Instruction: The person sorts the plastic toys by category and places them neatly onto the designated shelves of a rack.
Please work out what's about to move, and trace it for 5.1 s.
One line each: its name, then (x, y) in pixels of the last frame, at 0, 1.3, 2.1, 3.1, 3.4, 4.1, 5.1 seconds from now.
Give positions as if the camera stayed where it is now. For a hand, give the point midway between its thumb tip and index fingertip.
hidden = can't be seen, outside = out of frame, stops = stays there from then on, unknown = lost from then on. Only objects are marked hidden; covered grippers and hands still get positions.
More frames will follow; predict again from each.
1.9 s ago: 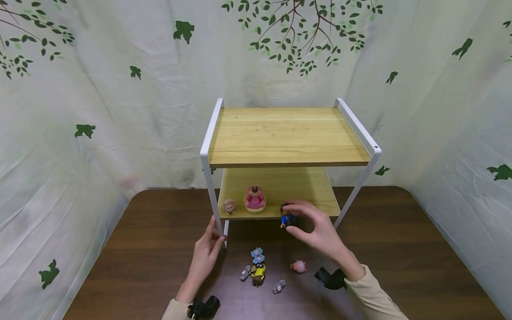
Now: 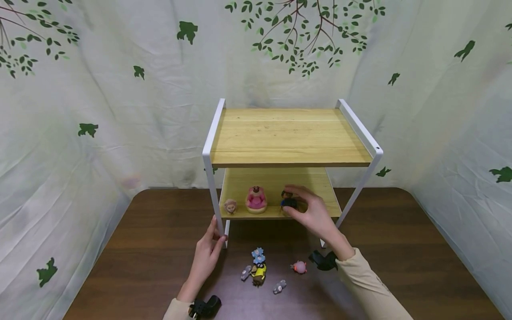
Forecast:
right hand: (277, 198) (280, 197) (292, 208) (291, 232) (289, 240) (287, 251) (286, 265)

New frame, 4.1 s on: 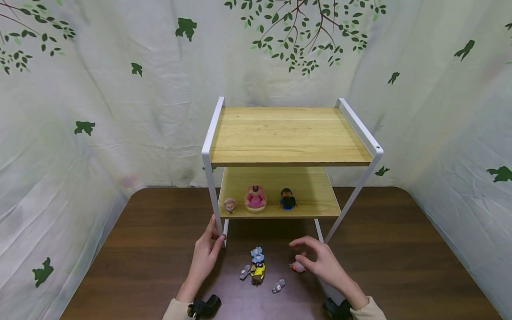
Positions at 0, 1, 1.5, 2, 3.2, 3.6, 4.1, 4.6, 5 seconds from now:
small round pink toy with orange top: (298, 267) (298, 265) (298, 265) (298, 266) (298, 254) (300, 248) (305, 238) (310, 227) (313, 218)
right hand: (286, 251) (285, 265) (286, 267) (286, 268) (285, 253) (288, 247) (294, 237) (299, 226) (304, 217)

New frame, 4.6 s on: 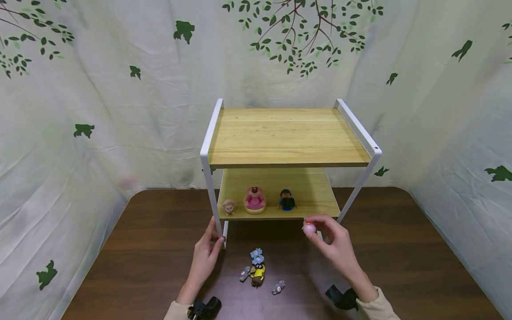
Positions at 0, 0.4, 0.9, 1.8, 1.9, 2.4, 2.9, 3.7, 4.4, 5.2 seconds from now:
small round pink toy with orange top: (309, 228) (312, 219) (314, 211) (313, 205) stops
right hand: (299, 227) (303, 219) (304, 209) (303, 201) (303, 201) (303, 201) (303, 202) (303, 199) (305, 201) (302, 218)

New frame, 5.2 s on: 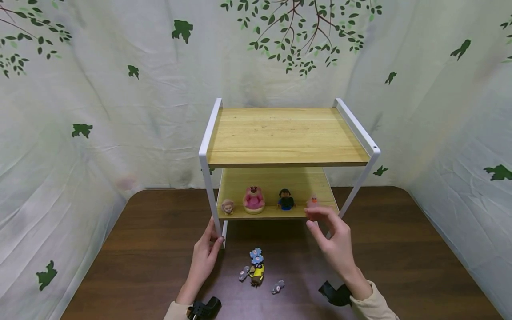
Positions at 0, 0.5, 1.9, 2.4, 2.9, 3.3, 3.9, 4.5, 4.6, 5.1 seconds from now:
yellow minion figurine: (257, 274) (257, 274) (257, 274) (257, 274) (257, 274) (257, 273) (258, 273) (260, 272) (261, 271) (262, 263)
right hand: (301, 217) (289, 230) (259, 261) (253, 269) (249, 272) (249, 271) (248, 273) (251, 273) (252, 271) (255, 264)

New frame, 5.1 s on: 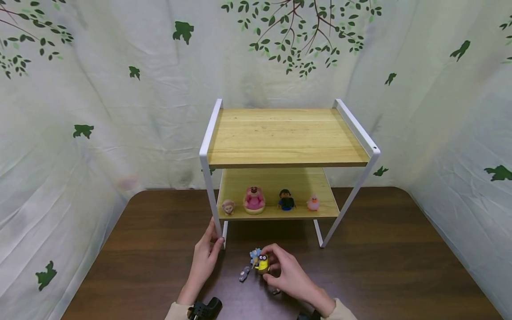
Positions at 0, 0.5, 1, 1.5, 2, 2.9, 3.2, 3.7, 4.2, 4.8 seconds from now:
yellow minion figurine: (262, 264) (265, 259) (267, 254) (268, 249) (267, 243) (268, 230) (268, 223) (265, 211) (264, 201) (260, 183)
right hand: (255, 265) (257, 260) (259, 255) (258, 248) (258, 242) (258, 229) (258, 223) (256, 212) (255, 202) (252, 185)

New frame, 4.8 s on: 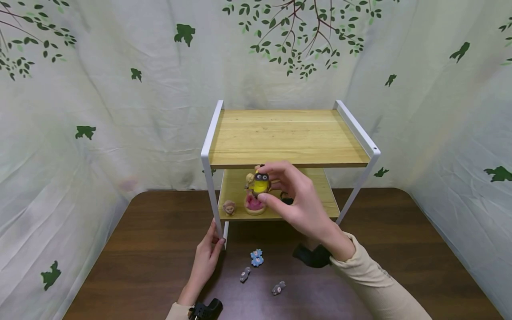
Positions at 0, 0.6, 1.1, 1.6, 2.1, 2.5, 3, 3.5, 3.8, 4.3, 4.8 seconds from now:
yellow minion figurine: (261, 184) (252, 165) (246, 154) (240, 144) (235, 139) (233, 140) stops
right hand: (253, 186) (244, 165) (238, 154) (230, 143) (224, 139) (223, 139) (219, 140) (224, 140) (230, 140) (245, 142) (257, 148)

